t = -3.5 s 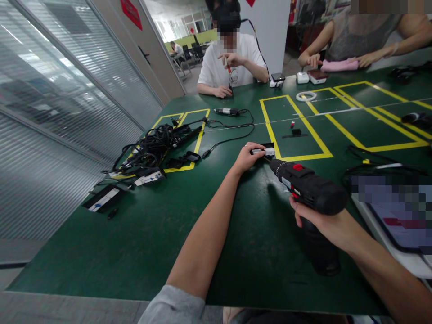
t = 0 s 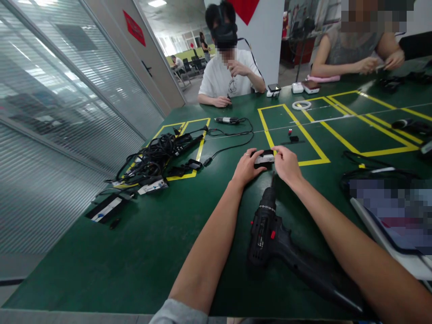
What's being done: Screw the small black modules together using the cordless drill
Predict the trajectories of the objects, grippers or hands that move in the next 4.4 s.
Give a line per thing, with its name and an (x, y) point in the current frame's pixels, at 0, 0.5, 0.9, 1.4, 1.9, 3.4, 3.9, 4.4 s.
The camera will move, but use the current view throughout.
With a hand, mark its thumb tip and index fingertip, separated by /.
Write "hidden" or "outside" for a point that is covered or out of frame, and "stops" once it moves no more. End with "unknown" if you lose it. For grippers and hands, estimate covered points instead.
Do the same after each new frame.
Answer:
small black module housing: (265, 157) (260, 156) (237, 145) (207, 172) (107, 261) stops
small white labelled plate: (265, 159) (264, 158) (277, 146) (273, 148) (260, 150) hidden hidden hidden
left hand: (265, 167)/(264, 150) (264, 165)/(261, 153) (239, 147)/(232, 146) unknown
right hand: (277, 156)/(269, 149) (271, 159)/(268, 154) (283, 152)/(283, 148) (279, 154)/(279, 149) (270, 155)/(269, 149) (245, 180)/(244, 182) (247, 179)/(244, 181) (250, 177)/(237, 172)

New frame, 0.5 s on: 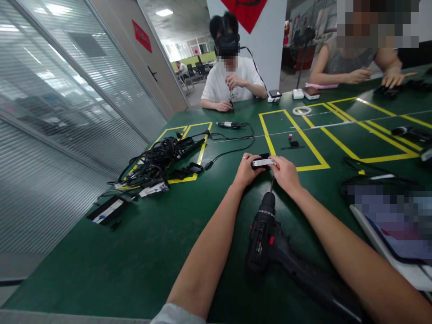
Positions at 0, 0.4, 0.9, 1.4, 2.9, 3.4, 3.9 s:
small black module housing: (261, 161) (238, 150) (208, 177) (110, 264) stops
small white labelled plate: (264, 163) (278, 151) (273, 153) (260, 155) hidden hidden hidden
left hand: (264, 170)/(261, 158) (240, 152)/(233, 151) unknown
right hand: (271, 164)/(268, 159) (283, 158)/(283, 153) (279, 160)/(280, 154) (270, 161)/(269, 155) (245, 185)/(244, 187) (247, 184)/(244, 185) (250, 182)/(237, 177)

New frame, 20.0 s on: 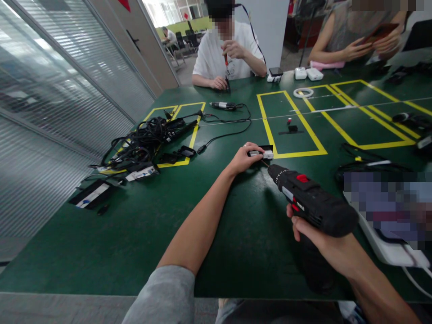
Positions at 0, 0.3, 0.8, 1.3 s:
right hand: (293, 217)/(289, 217) (287, 218)/(288, 224) (289, 218)/(290, 229) (288, 216)/(290, 232)

